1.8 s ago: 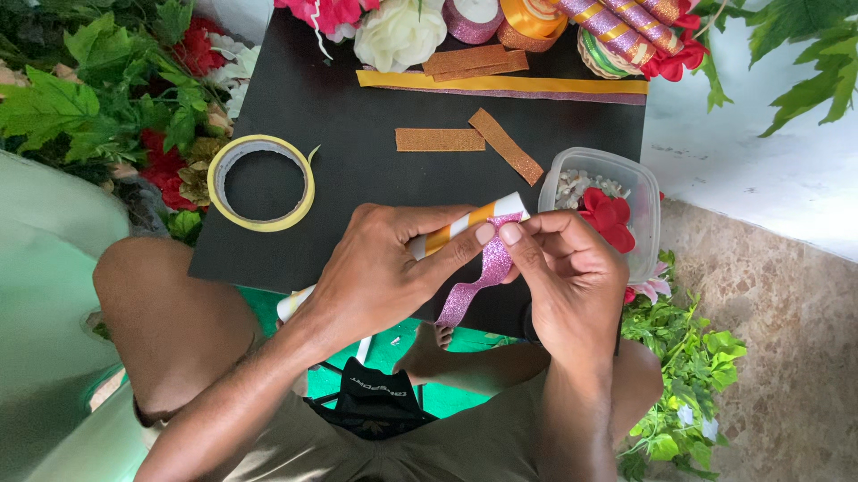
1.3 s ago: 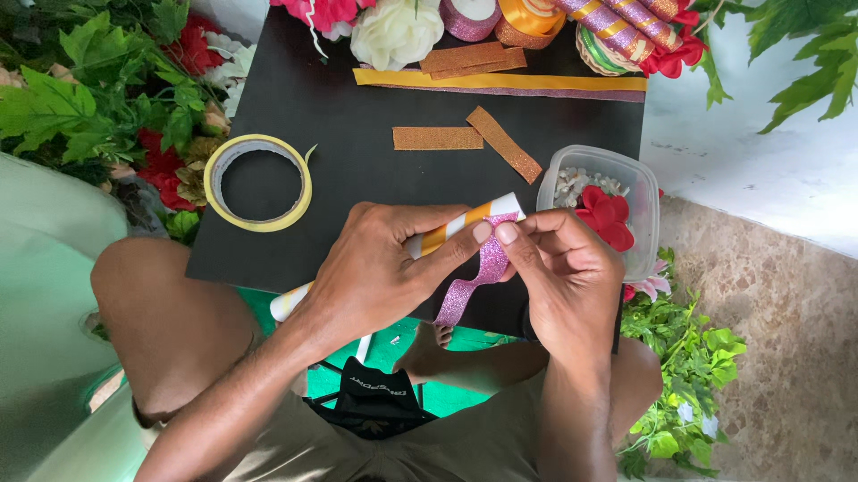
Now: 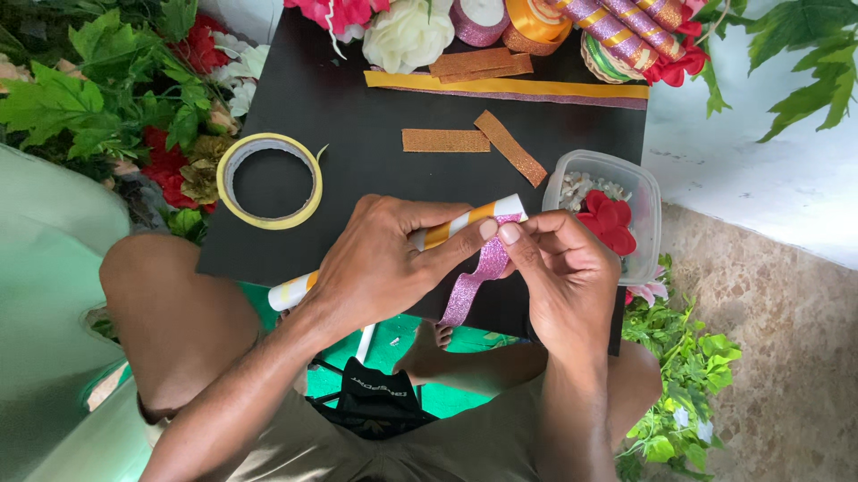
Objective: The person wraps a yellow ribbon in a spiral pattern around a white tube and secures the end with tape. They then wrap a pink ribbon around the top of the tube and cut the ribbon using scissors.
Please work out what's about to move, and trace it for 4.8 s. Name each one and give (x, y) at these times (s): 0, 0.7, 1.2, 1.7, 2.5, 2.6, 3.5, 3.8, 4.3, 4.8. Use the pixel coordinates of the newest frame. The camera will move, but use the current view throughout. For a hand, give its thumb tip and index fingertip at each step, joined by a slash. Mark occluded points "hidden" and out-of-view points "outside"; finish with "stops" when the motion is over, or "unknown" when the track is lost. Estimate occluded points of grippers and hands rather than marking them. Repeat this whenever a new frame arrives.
white tube with yellow spiral ribbon: (418, 242) (369, 217) (374, 217) (376, 217) (412, 248) (418, 248) (421, 246) (422, 248) stops
pink glitter ribbon: (471, 278) (419, 285) (415, 283) (420, 279) (443, 290) (442, 290) (454, 292) stops
small piece of pale tape: hidden hidden hidden (345, 330) (513, 248) (504, 244) (495, 245) (496, 242) (501, 246) (503, 245)
left hand: (492, 224)/(498, 234) (435, 204)/(385, 242) (435, 209)/(425, 243) (438, 205)/(416, 234) (484, 247)/(478, 270) (493, 246)/(471, 281) (496, 242)/(478, 278) (488, 242)/(481, 268) (493, 248)/(476, 276) (497, 250)/(479, 281)
right hand: (507, 229)/(512, 238) (323, 313)/(322, 306) (326, 305)/(325, 307) (318, 307)/(313, 312) (518, 255)/(522, 254) (507, 251)/(511, 250) (496, 252)/(508, 252) (495, 254)/(507, 246) (494, 260)/(489, 244) (495, 257)/(493, 249)

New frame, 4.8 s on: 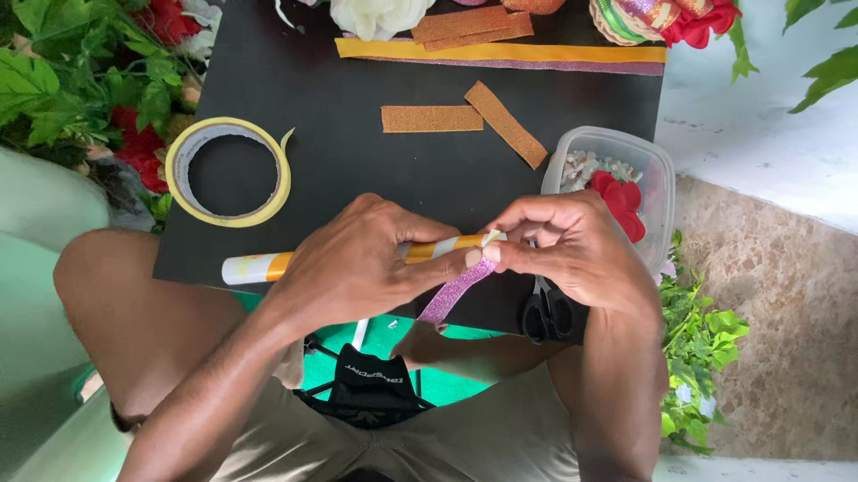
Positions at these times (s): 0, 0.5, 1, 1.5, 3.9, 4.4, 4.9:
white tube with yellow spiral ribbon: (405, 252) (405, 252) (407, 246) (404, 251) (518, 136) stops
pink glitter ribbon: (446, 295) (443, 291) (447, 289) (452, 290) (524, 200) stops
black-handled scissors: (543, 300) (543, 300) (543, 300) (543, 300) (542, 300) (555, 316) (582, 383)
left hand: (483, 253)/(465, 283) (471, 247)/(468, 261) (466, 239)/(463, 249) (485, 243)/(453, 287) unknown
right hand: (485, 254)/(483, 243) (479, 236)/(470, 242) (497, 221)/(474, 201) (491, 246)/(479, 226) (541, 310)/(563, 312) (548, 352)/(566, 346) (570, 400)/(583, 401)

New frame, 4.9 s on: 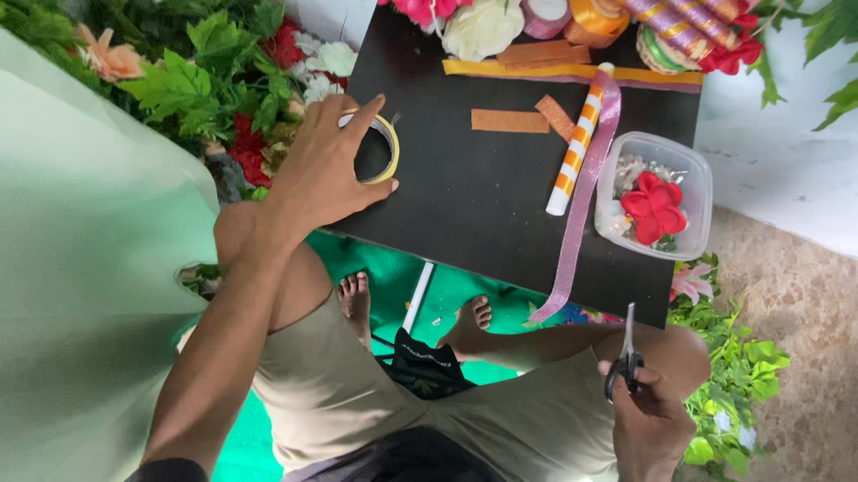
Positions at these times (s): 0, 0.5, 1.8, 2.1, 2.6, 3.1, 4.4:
yellow tape roll: (366, 147) (378, 298) (372, 291) (374, 291) (373, 290) (369, 297) (372, 299)
black-handled scissors: (627, 359) (472, 252) (384, 220) (386, 220) (386, 217) (385, 217) (448, 278)
left hand: (395, 184)/(380, 100) (387, 322)/(390, 268) (383, 310)/(386, 264) (386, 308)/(383, 262) (384, 310)/(382, 268) (377, 313)/(378, 284) (381, 260)/(396, 271)
right hand: (617, 372)/(629, 373) (454, 273)/(473, 261) (402, 242)/(412, 227) (399, 243)/(416, 229) (398, 237)/(415, 233) (393, 236)/(414, 230) (438, 305)/(473, 309)

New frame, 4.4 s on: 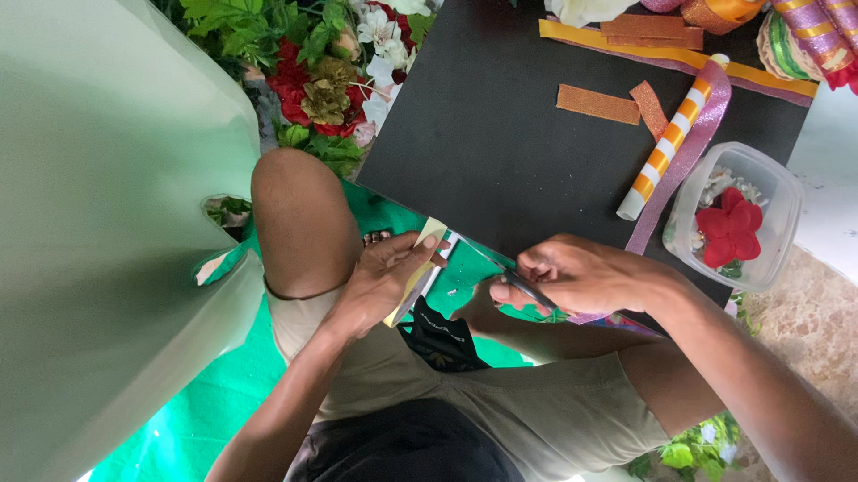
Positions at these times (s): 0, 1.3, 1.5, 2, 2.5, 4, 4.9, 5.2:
yellow tape roll: (416, 274) (418, 281) (418, 281) (418, 281) (411, 308) (439, 283) stops
black-handled scissors: (511, 274) (488, 256) (487, 255) (488, 253) (501, 250) (474, 213) (520, 270) (514, 268)
left hand: (432, 237)/(443, 249) (433, 236)/(446, 261) (431, 237)/(444, 261) (434, 237)/(446, 260) (429, 263)/(444, 284) (457, 247)/(470, 263) stops
right hand: (492, 299)/(523, 307) (461, 275)/(507, 286) (461, 275)/(509, 286) (465, 281)/(510, 282) (490, 279)/(529, 279) (481, 228)/(492, 222) (505, 288)/(538, 302) (500, 277)/(531, 291)

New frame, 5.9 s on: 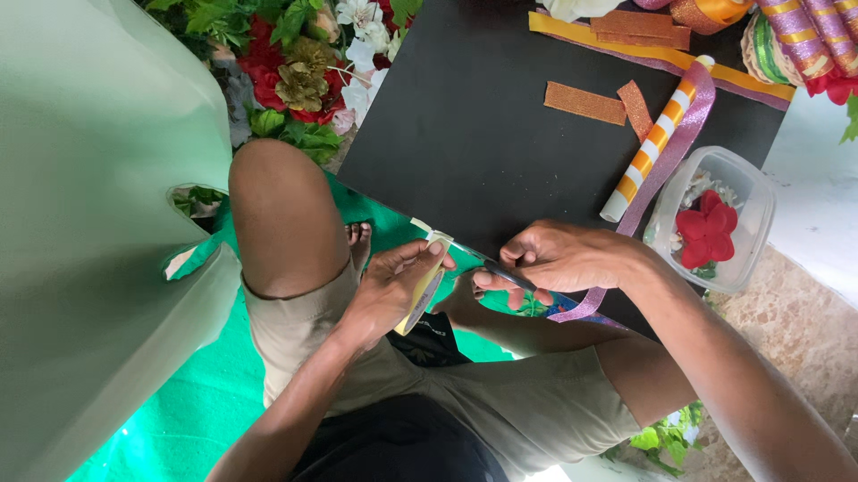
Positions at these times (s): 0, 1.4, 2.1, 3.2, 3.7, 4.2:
yellow tape roll: (424, 287) (443, 288) (441, 288) (447, 291) stops
black-handled scissors: (492, 266) (483, 223) (477, 217) (529, 289) (519, 278) (514, 275)
left hand: (440, 244)/(452, 268) (470, 254)/(480, 263) (465, 253)/(476, 264) (458, 258)/(470, 277) (463, 249)/(477, 270) (463, 250)/(476, 271)
right hand: (477, 285)/(518, 297) (487, 244)/(509, 242) (477, 239)/(498, 237) (520, 311)/(545, 323) (505, 297)/(532, 309) (495, 295)/(536, 308)

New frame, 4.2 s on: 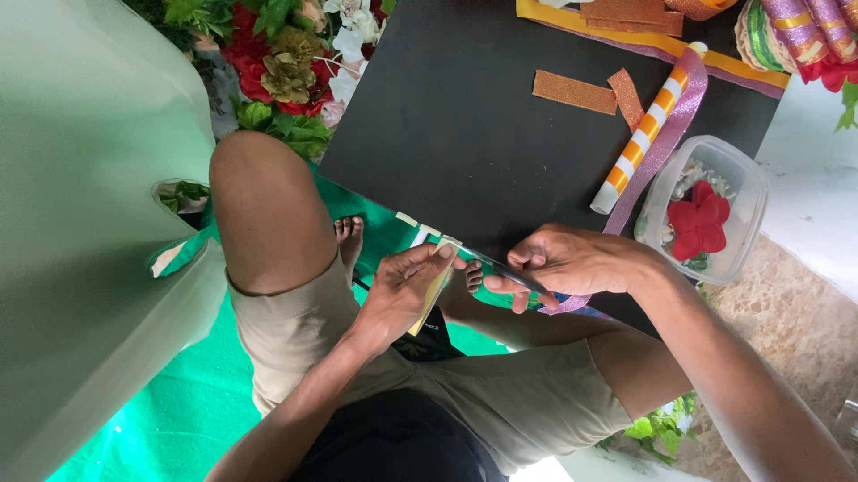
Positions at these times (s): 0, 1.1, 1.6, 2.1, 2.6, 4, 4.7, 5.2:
yellow tape roll: (433, 288) (455, 294) (454, 290) (453, 290) (457, 292) (456, 292) (472, 305) (474, 299)
black-handled scissors: (501, 269) (504, 223) (491, 222) (487, 222) (536, 279) (522, 281) (535, 248) (525, 241)
left hand: (451, 245)/(464, 265) (480, 262)/(488, 269) (478, 254)/(488, 268) (480, 254)/(489, 269) (471, 255)/(490, 273) (476, 255)/(490, 272) (489, 275)/(501, 285) (494, 265)/(505, 275)
right hand: (482, 290)/(525, 302) (493, 245)/(519, 252) (491, 245)/(518, 245) (489, 247)/(513, 239) (524, 300)/(547, 296) (507, 307)/(543, 309) (525, 271)/(553, 276) (519, 263)/(550, 271)

